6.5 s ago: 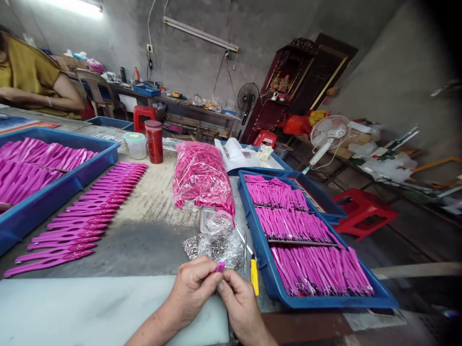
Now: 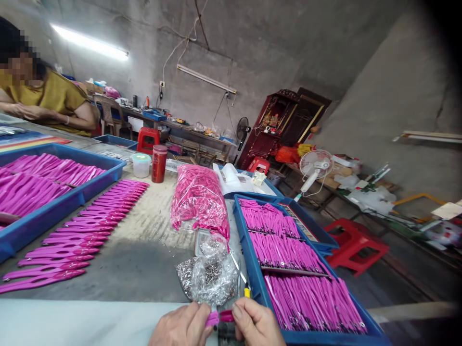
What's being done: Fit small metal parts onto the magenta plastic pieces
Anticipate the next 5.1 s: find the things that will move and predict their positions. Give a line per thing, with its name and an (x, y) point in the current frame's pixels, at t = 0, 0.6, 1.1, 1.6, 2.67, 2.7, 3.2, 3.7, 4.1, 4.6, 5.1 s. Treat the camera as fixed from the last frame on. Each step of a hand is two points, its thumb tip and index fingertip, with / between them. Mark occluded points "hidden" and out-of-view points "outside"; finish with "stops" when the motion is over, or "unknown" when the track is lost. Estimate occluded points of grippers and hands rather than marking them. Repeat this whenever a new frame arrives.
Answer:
long magenta plastic handle pieces: (212, 319) (211, 320) (210, 322) (210, 323) (210, 324) (210, 325) (211, 328) (211, 331) (212, 336) stops
glossy dark pink pointed cap: (227, 316) (226, 319) (224, 320) (224, 322) (225, 322) (225, 323) (222, 328) (222, 329) (222, 335) stops
left hand: (209, 319)/(211, 314) (207, 321)/(207, 321) (205, 324)/(205, 326) (206, 325)/(205, 328) (204, 327)/(203, 331) (204, 327)/(203, 331) (206, 330)/(205, 336) (207, 330)/(205, 339) (210, 335)/(206, 345) (210, 340)/(209, 341) (211, 335)/(208, 342)
right hand: (234, 304)/(234, 330) (232, 298)/(234, 331) (230, 300)/(233, 332) (229, 301)/(234, 334) (230, 301)/(234, 336) (230, 301)/(234, 336) (227, 307)/(234, 341) (219, 335)/(215, 332) (218, 342)/(214, 344) (217, 344)/outside (216, 344)/outside

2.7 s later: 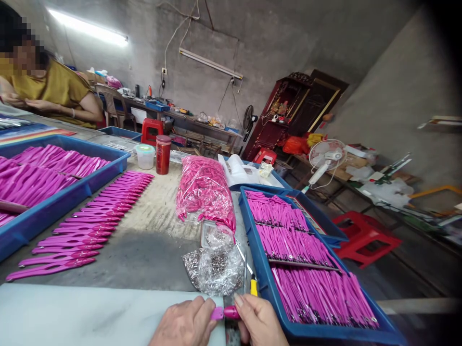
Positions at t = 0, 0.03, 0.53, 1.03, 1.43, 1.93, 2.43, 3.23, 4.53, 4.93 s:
long magenta plastic handle pieces: (217, 313) (217, 314) (217, 317) (217, 320) (219, 325) (219, 328) (218, 327) (217, 325) (208, 307) (208, 306)
glossy dark pink pointed cap: (232, 312) (232, 313) (229, 317) (229, 318) (229, 325) (229, 328) (228, 327) (225, 325) (217, 305) (217, 305)
left hand: (211, 316)/(210, 319) (211, 316)/(210, 319) (213, 319)/(212, 324) (214, 319)/(212, 327) (217, 324)/(213, 332) (217, 329)/(216, 329) (218, 325)/(215, 331) (213, 324)/(215, 323) (202, 305)/(203, 313) (201, 306)/(202, 312)
right hand: (237, 293)/(241, 325) (237, 293)/(240, 325) (233, 298)/(240, 329) (226, 325)/(222, 320) (225, 331)/(221, 332) (224, 333)/(219, 334) (223, 333)/(219, 336) (221, 330)/(218, 336) (226, 265)/(220, 273) (222, 263)/(217, 272)

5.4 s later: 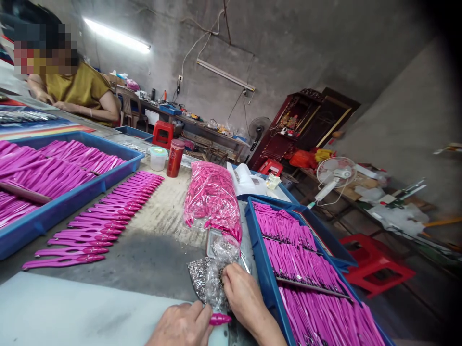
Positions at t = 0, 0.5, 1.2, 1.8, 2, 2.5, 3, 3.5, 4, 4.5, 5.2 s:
left hand: (204, 314)/(206, 324) (202, 317)/(206, 326) (201, 320)/(207, 331) (199, 323)/(207, 330) (198, 324)/(205, 333) (201, 322)/(206, 332) (200, 319)/(206, 329) (200, 317)/(206, 325) stops
right hand: (229, 274)/(224, 282) (229, 286)/(230, 302) (227, 314)/(223, 330) (226, 316)/(220, 331) (226, 317)/(220, 333) (226, 314)/(222, 329) (223, 313)/(226, 329) (231, 275)/(225, 284) (230, 274)/(224, 282) (235, 297)/(239, 313) (231, 337)/outside

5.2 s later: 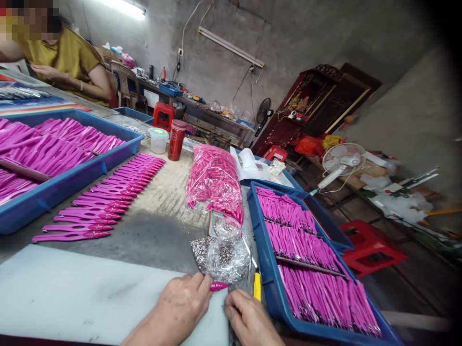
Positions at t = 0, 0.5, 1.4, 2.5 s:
right hand: (230, 305)/(226, 318) (233, 308)/(224, 316) (225, 288)/(222, 302) (222, 289)/(223, 303)

